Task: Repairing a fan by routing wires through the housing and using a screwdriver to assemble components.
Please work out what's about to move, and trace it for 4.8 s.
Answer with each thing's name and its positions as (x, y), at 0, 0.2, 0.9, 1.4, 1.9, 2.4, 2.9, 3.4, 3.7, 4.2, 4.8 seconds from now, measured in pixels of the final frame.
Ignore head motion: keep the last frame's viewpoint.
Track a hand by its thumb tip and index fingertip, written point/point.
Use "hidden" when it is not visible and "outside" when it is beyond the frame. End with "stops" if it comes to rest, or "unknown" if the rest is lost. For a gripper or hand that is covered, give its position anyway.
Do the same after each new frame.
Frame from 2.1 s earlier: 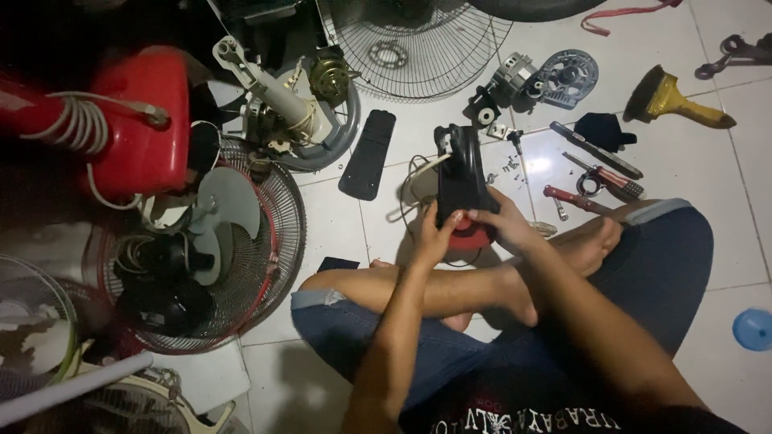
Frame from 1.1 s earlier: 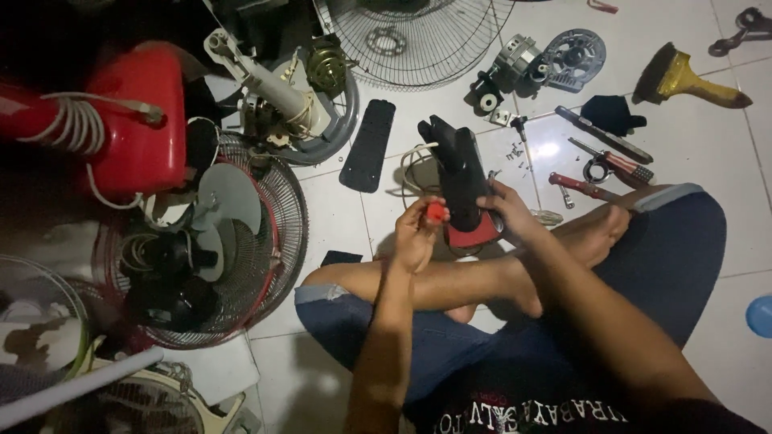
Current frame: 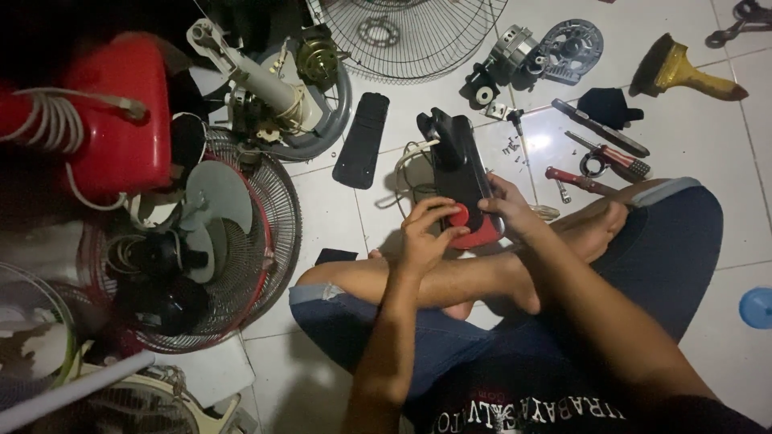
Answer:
black and red fan base housing with wires: (463, 180) (463, 180) (464, 180) (462, 178) (451, 187) (398, 184) (403, 186) (411, 184) (413, 185) (413, 184) (403, 189)
round red knob: (458, 215) (459, 213) (438, 209) (438, 209) (424, 197) hidden hidden hidden hidden hidden hidden
left hand: (468, 226)/(458, 209) (467, 226)/(459, 206) (437, 210)/(437, 201) (439, 208)/(440, 199) (412, 198)/(417, 192) (391, 197)/(402, 199) (390, 205)/(397, 205) (382, 223)/(385, 220) (381, 226)/(383, 222) (381, 225)/(380, 221) (398, 207)/(390, 202)
right hand: (480, 208)/(474, 189) (478, 209)/(475, 191) (484, 210)/(468, 184) (481, 209)/(468, 180) (450, 222)/(462, 202) (418, 241)/(407, 207) (435, 231)/(441, 219) (437, 237)/(443, 236) (442, 239)/(444, 237) (445, 256)/(447, 247) (464, 255)/(463, 253)

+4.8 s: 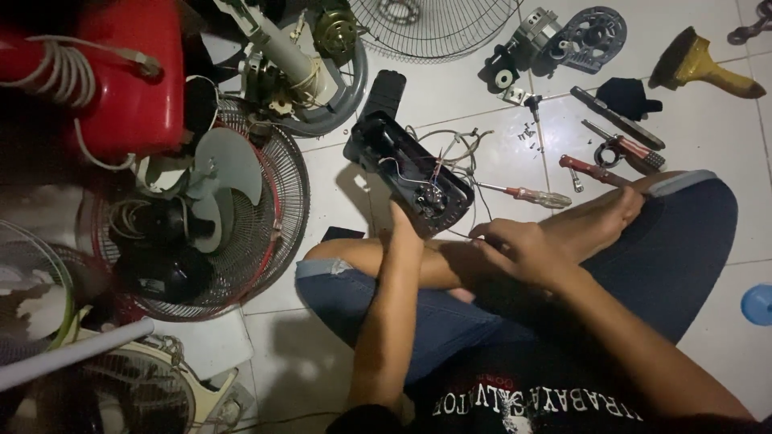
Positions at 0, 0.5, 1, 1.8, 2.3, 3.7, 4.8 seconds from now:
black and red fan base housing with wires: (413, 174) (418, 174) (497, 150) (496, 174) (493, 166) (503, 178) (480, 165)
round red knob: hidden hidden (433, 209) (483, 249) (488, 230) (483, 230) (466, 225)
left hand: (407, 192)/(398, 186) (407, 192)/(395, 186) (426, 202)/(429, 191) (484, 254)/(478, 256) (482, 237)/(482, 237) (485, 237)/(479, 233) (471, 233)/(473, 211)
right hand: (480, 244)/(480, 241) (456, 247)/(468, 182) (504, 213)/(510, 194) (547, 225)/(520, 224) (525, 220)/(503, 195) (513, 235)/(501, 205) (500, 223)/(497, 226)

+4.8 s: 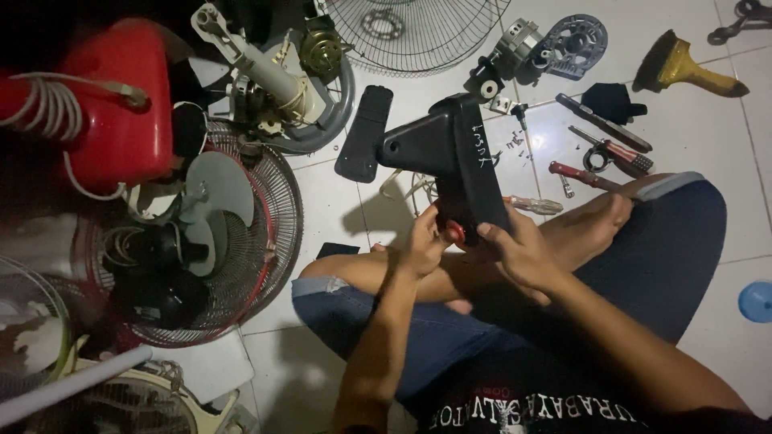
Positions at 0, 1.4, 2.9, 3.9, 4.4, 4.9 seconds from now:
round red knob: (454, 231) (453, 229) (475, 217) (472, 220) (466, 221) (462, 221)
left hand: (458, 239)/(459, 217) (458, 235)/(457, 211) (460, 197)/(458, 196) (470, 204)/(461, 198) (465, 209)/(461, 200) (461, 205)/(458, 198)
right hand: (484, 228)/(483, 231) (480, 227)/(478, 222) (461, 219)/(480, 181) (457, 227)/(477, 187) stops

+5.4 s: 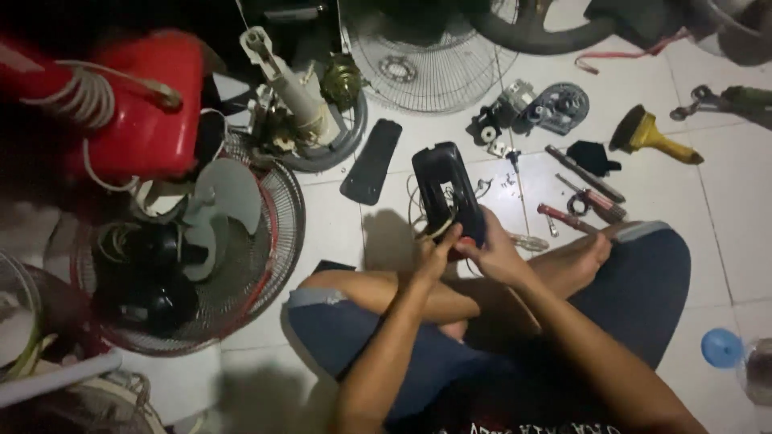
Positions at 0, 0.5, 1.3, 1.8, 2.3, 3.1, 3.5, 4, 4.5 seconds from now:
left hand: (457, 230)/(454, 232) (458, 231)/(452, 232) (466, 225)/(467, 248) (461, 230)/(459, 248) (463, 234)/(461, 240) (450, 218)/(444, 226) (444, 215)/(443, 231) (448, 218)/(445, 234) (448, 220)/(446, 234)
right hand: (456, 252)/(471, 212) (453, 253)/(463, 219) (459, 250)/(467, 223) (454, 254)/(466, 226) (452, 253)/(464, 226) (446, 250)/(458, 232) (449, 251)/(455, 228) (465, 254)/(455, 238) (473, 260)/(457, 237)

